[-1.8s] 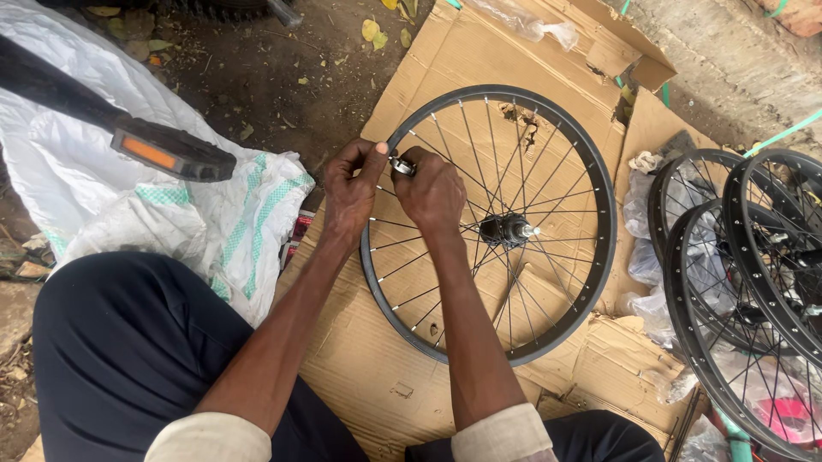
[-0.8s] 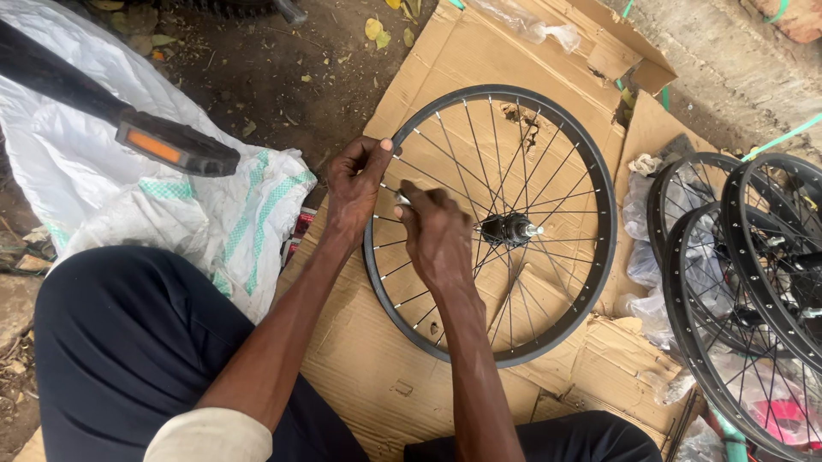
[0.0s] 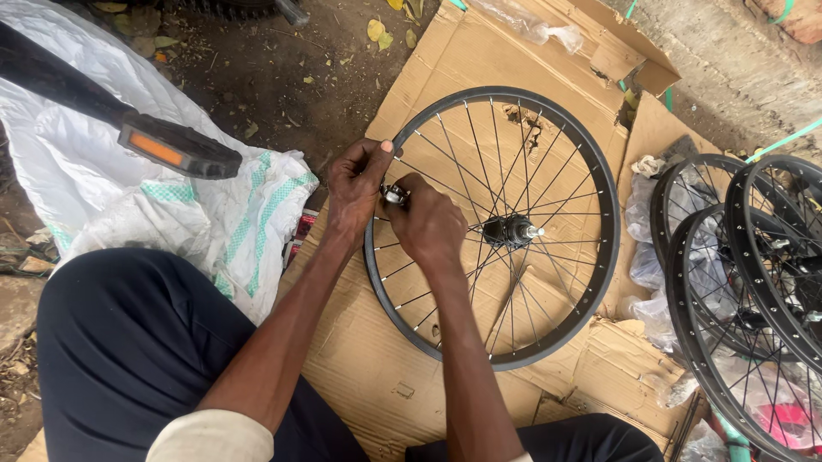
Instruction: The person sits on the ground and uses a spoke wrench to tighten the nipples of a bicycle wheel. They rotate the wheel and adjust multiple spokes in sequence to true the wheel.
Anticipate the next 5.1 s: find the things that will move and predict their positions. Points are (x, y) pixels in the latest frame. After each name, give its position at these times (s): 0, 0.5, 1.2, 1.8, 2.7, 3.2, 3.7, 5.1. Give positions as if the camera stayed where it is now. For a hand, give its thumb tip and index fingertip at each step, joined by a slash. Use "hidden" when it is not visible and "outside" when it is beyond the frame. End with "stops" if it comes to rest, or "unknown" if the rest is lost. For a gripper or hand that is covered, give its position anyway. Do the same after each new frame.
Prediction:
round silver spoke wrench: (394, 195) (393, 192) (400, 189) (398, 189) (408, 194) (400, 190) (433, 171) (448, 127)
right hand: (386, 206)/(402, 188) (391, 206)/(406, 189) (394, 206)/(404, 192) (392, 199)/(410, 190) (403, 207)/(409, 192) (386, 200)/(397, 200) (418, 182)/(436, 159) (433, 123)/(457, 113)

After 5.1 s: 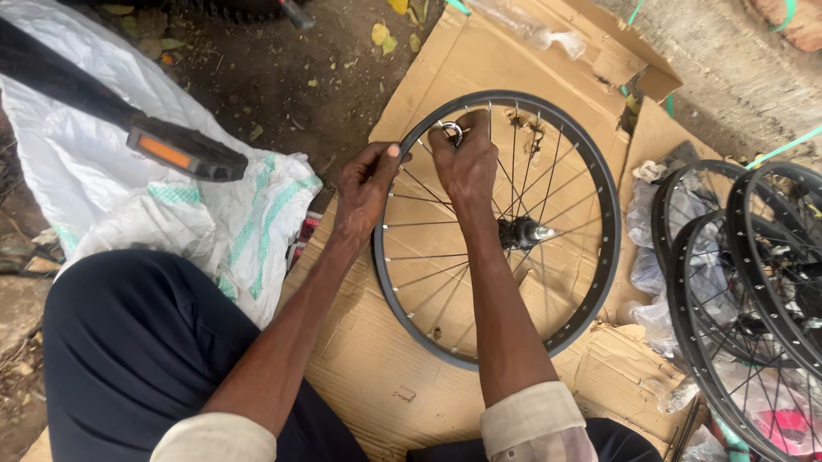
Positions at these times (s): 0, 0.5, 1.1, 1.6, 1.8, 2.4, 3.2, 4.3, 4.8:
round silver spoke wrench: (451, 133) (462, 128) (415, 181) (411, 173) (409, 171) (409, 172) (409, 174) (410, 175) (416, 171)
left hand: (395, 148)/(407, 156) (394, 147)/(399, 165) (395, 152)/(399, 170) (394, 152)/(393, 174) (395, 149)/(393, 169) (396, 151)/(395, 174) stops
right hand: (436, 130)/(460, 120) (455, 135)/(467, 133) (416, 188)/(419, 177) (400, 184)/(416, 168) (395, 175)/(410, 166) (407, 178)/(423, 175) (405, 181)/(416, 166) (402, 184)/(414, 171) (408, 180)/(423, 168)

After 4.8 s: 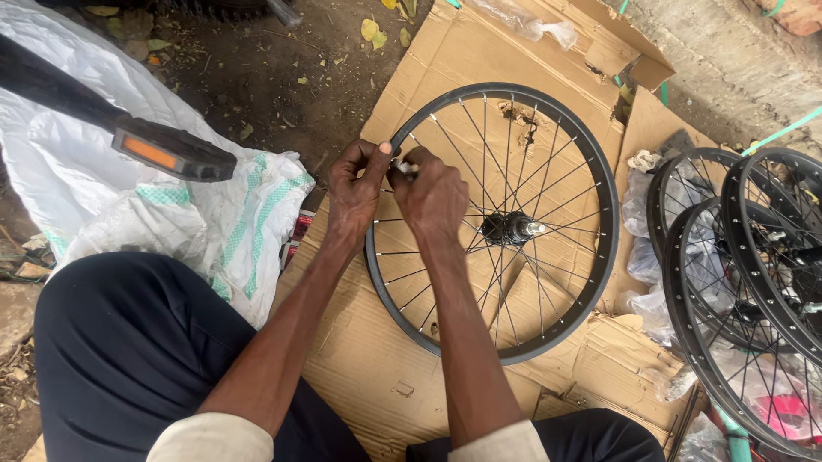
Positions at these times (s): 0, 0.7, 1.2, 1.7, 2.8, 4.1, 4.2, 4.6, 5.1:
black spoked bicycle wheel: (492, 225) (491, 222) (489, 223) (489, 221) (491, 224) (511, 236) (512, 238) stops
round silver spoke wrench: (403, 166) (400, 176) (388, 189) (389, 194) (395, 189) (426, 155) (429, 161) stops
left hand: (386, 145)/(388, 168) (387, 142)/(388, 166) (384, 145)/(388, 162) (386, 143)/(389, 164) (387, 144)/(390, 163) (403, 147)/(404, 166) (404, 149)/(405, 168) (407, 149)/(409, 165) (411, 149)/(416, 163)
right hand: (396, 174)/(410, 162) (409, 174)/(410, 179) (390, 191)/(393, 184) (393, 203)/(400, 195) (398, 202)/(412, 180) (416, 168)/(435, 157) (426, 169)/(448, 161) (424, 166)/(445, 158) (420, 172)/(435, 169)

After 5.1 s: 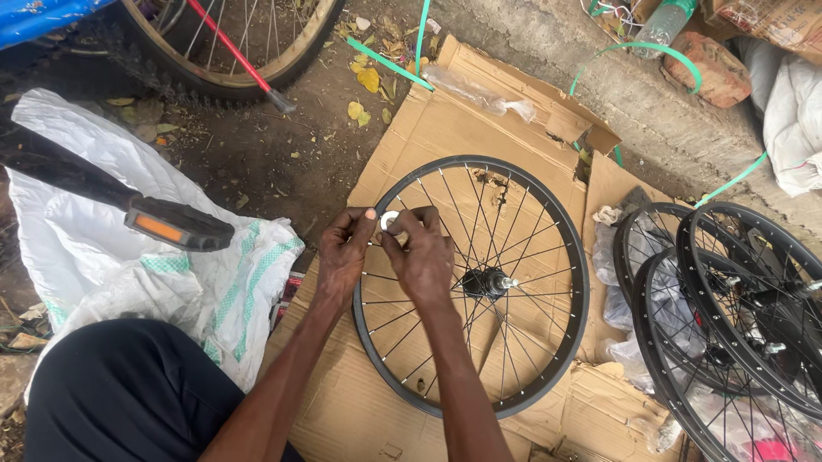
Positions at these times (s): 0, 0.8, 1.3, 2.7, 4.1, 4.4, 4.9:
round silver spoke wrench: (390, 222) (385, 221) (391, 249) (386, 246) (380, 274) (385, 253) (393, 232)
right hand: (380, 232)/(393, 230) (389, 235)/(394, 229) (393, 259)/(391, 238) (379, 251)/(388, 237) (385, 291)/(386, 262) (393, 258)/(398, 254) (386, 243)/(405, 229)

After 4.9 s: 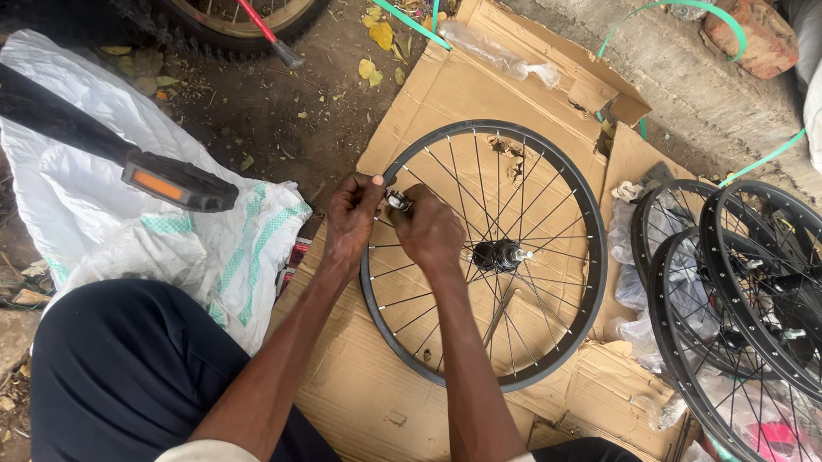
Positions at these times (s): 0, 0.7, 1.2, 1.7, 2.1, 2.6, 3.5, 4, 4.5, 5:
right hand: (390, 212)/(411, 198) (389, 202)/(410, 204) (385, 210)/(401, 198) (394, 197)/(410, 197) (397, 202)/(415, 195) (397, 208)/(422, 194) (397, 190)/(411, 196) (398, 203)/(412, 193) (407, 193)/(406, 186) (402, 205)/(418, 183)

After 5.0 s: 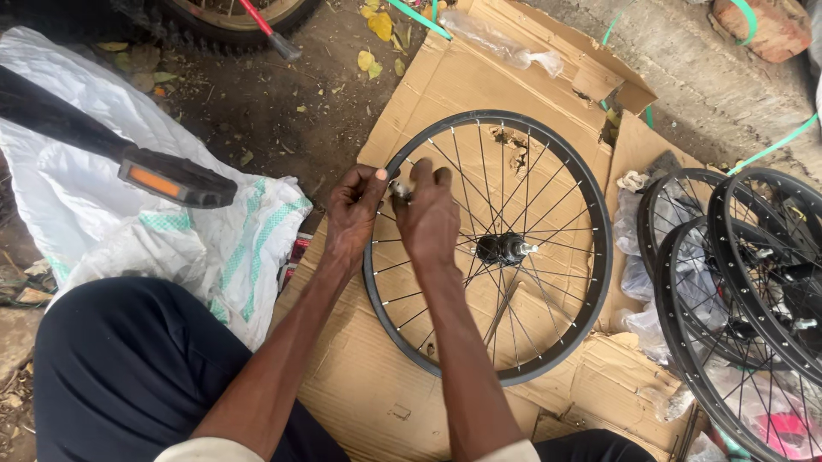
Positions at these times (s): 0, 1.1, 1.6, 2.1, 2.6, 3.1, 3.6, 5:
round silver spoke wrench: (401, 190) (423, 158) (387, 218) (390, 218) (391, 217) (393, 217) (392, 216) (394, 193)
right hand: (402, 201)/(418, 178) (422, 153)/(435, 161) (396, 235)/(391, 210) (389, 229)/(401, 217) (393, 225)/(406, 206) (395, 229)/(411, 210) (389, 228)/(405, 219) (384, 199)/(402, 195)

